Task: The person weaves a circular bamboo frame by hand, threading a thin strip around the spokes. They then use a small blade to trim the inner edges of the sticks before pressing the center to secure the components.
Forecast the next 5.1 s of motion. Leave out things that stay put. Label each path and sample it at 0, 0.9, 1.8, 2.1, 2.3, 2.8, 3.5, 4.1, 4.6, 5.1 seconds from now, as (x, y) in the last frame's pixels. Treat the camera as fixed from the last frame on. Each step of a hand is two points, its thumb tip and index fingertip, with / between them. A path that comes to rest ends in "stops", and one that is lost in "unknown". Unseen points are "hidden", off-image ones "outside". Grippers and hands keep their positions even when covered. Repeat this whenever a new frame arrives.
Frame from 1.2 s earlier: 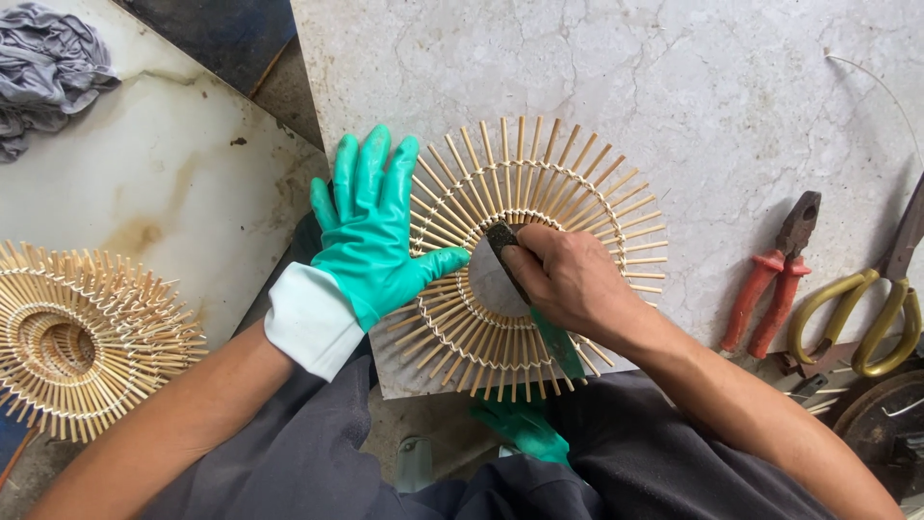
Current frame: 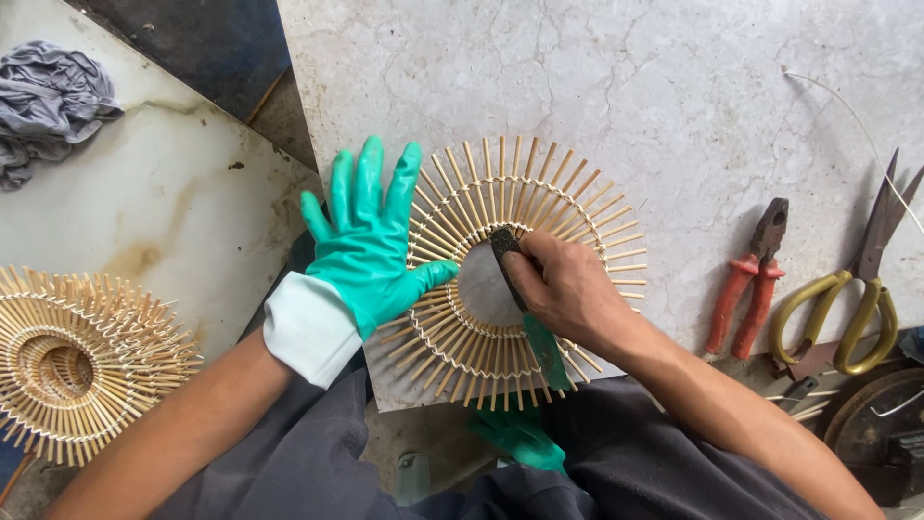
circular woven bamboo frame: (505, 272) (508, 268) (503, 267) (507, 266) (515, 270) (552, 181) (489, 198) (499, 203) (504, 202) (487, 218)
flat blade with green handle: (530, 308) (531, 303) (527, 316) (685, 235) (715, 248) stops
left hand: (452, 276)/(413, 152) (460, 274)/(449, 148) (446, 275)/(382, 149) (424, 235)/(378, 144) (422, 216)/(412, 168) (434, 329)/(497, 274) (438, 255)/(435, 233) (437, 250)/(445, 234) (444, 260)/(459, 244) (444, 277)/(449, 255)
right hand: (505, 258)/(522, 271) (514, 255)/(528, 269) (500, 280)/(515, 281) (684, 194)/(687, 201) (729, 197)/(755, 187) (765, 174)/(707, 179) (506, 166)/(536, 161) (503, 149)/(546, 161) (566, 199)/(570, 188) (641, 181)/(631, 192)

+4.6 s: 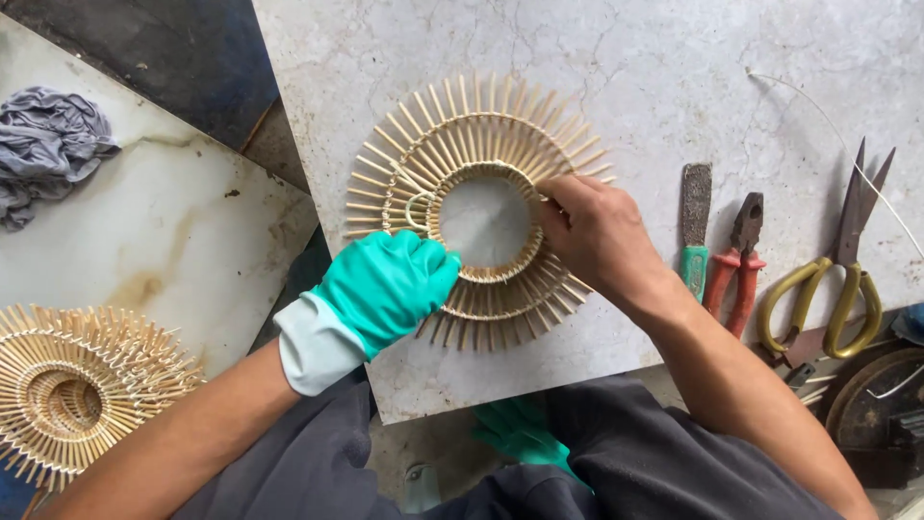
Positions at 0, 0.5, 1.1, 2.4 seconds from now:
circular woven bamboo frame: (484, 214) (470, 229) (468, 217) (446, 219)
left hand: (433, 273)/(444, 257) (433, 289)/(435, 268) (506, 282)/(501, 171) (323, 250)/(326, 228)
right hand: (542, 205)/(546, 195) (614, 181)/(607, 192) (607, 187)/(595, 197) (438, 289)/(410, 188)

